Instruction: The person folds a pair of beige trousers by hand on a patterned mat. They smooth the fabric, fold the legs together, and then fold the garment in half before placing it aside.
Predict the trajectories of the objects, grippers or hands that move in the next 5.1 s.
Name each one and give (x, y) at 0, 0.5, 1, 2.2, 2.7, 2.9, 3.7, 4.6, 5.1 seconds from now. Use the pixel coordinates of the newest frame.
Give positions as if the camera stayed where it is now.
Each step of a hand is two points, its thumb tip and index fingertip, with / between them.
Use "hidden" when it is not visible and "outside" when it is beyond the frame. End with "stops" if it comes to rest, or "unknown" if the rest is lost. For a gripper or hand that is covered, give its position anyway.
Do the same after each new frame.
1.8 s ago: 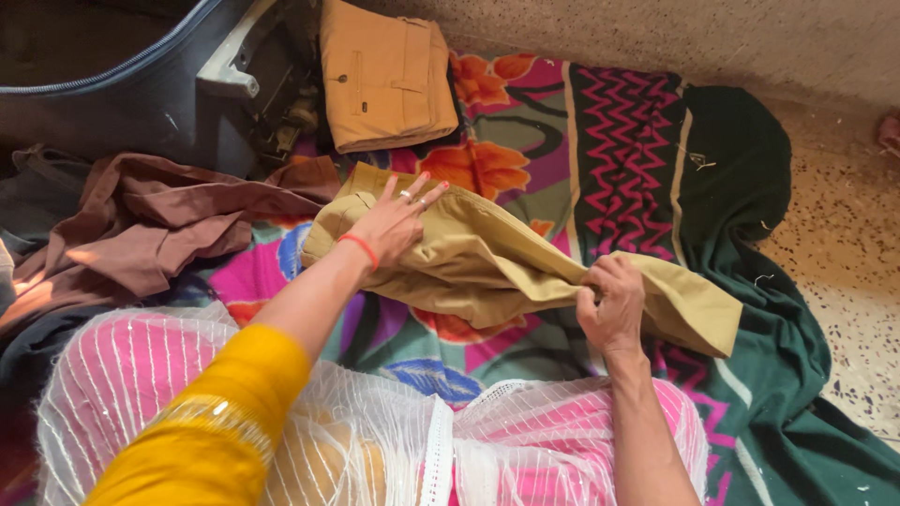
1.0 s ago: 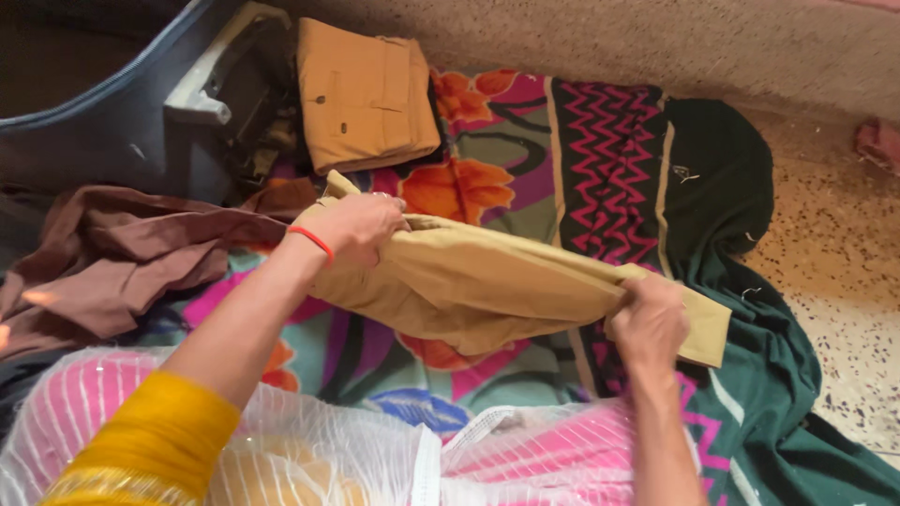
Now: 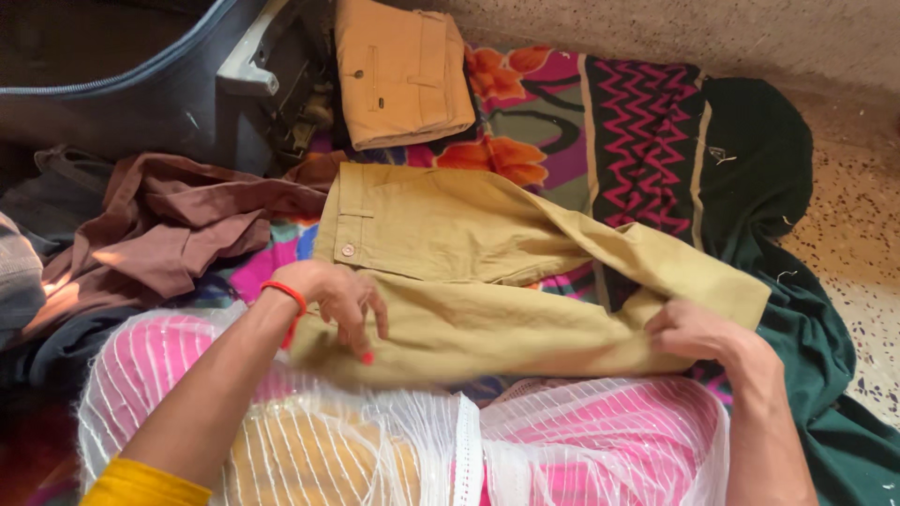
beige trousers: (499, 288) (489, 296) (488, 283) (478, 234) stops
left hand: (363, 347)/(377, 331) (380, 236)/(352, 212) (373, 222)/(339, 209) (412, 265)/(397, 229) (426, 266)/(407, 232) (483, 293)/(476, 255) (410, 256)/(403, 222) (389, 257)/(371, 226) (396, 257)/(376, 225)
right hand: (658, 334)/(651, 339) (550, 244)/(571, 210) (583, 221)/(584, 221) (492, 264)/(518, 237) (503, 277)/(531, 248) (504, 278)/(531, 249) (449, 280)/(467, 242) (456, 276)/(476, 245) (484, 274)/(508, 244)

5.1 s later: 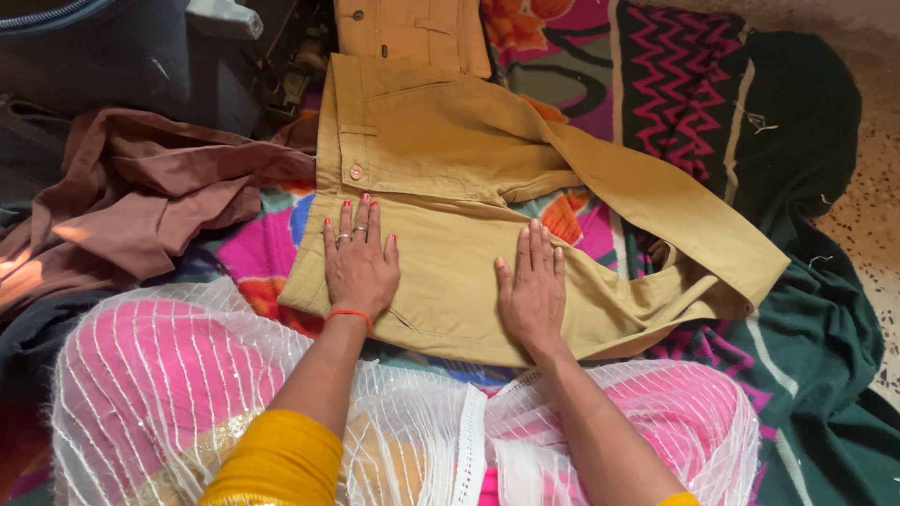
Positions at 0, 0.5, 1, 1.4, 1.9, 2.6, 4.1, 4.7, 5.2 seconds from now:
left hand: (395, 239)/(373, 201) (423, 247)/(410, 204) (404, 245)/(396, 202) (423, 246)/(406, 205) (422, 251)/(407, 205) (417, 250)/(406, 205) (430, 265)/(408, 178) (430, 258)/(412, 177) (431, 253)/(411, 174)
right hand: (495, 261)/(523, 226) (501, 264)/(528, 231) (413, 274)/(433, 232) (514, 260)/(547, 230) (508, 259)/(545, 229) (503, 258)/(539, 225) (494, 197)/(500, 190) (509, 147)/(527, 106) (511, 128)/(504, 108)

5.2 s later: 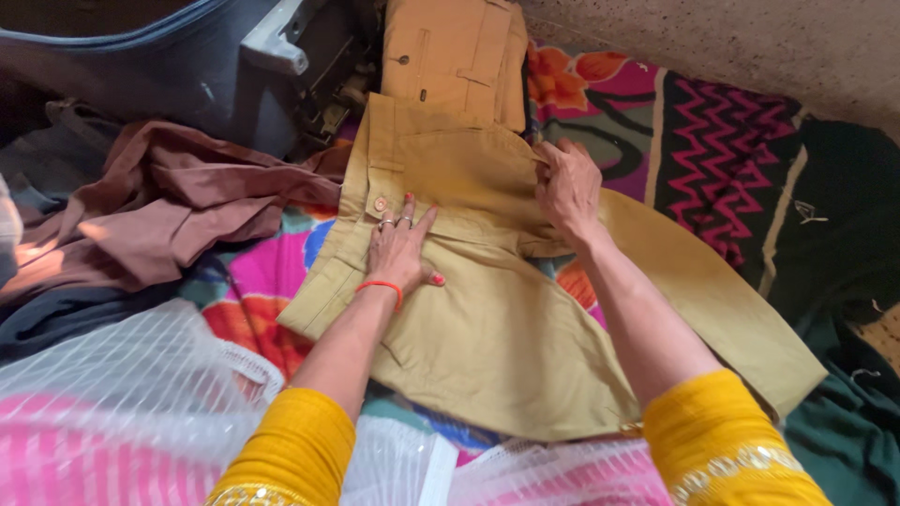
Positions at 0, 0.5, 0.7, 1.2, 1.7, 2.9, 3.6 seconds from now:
beige trousers: (513, 267) (536, 275) (540, 288) (549, 297) (536, 316) (541, 328) (539, 328)
left hand: (441, 286)/(432, 204) (395, 255)/(369, 208) (384, 266)/(359, 209) (363, 245)/(371, 238) (339, 237)/(356, 225) (326, 316)/(328, 319) (323, 312)/(324, 316)
right hand: (538, 170)/(533, 150) (532, 300)/(509, 270) (530, 319)/(511, 295) (535, 339)/(520, 313) (592, 309)/(571, 280) (505, 427)/(521, 412) (508, 431)/(513, 415)

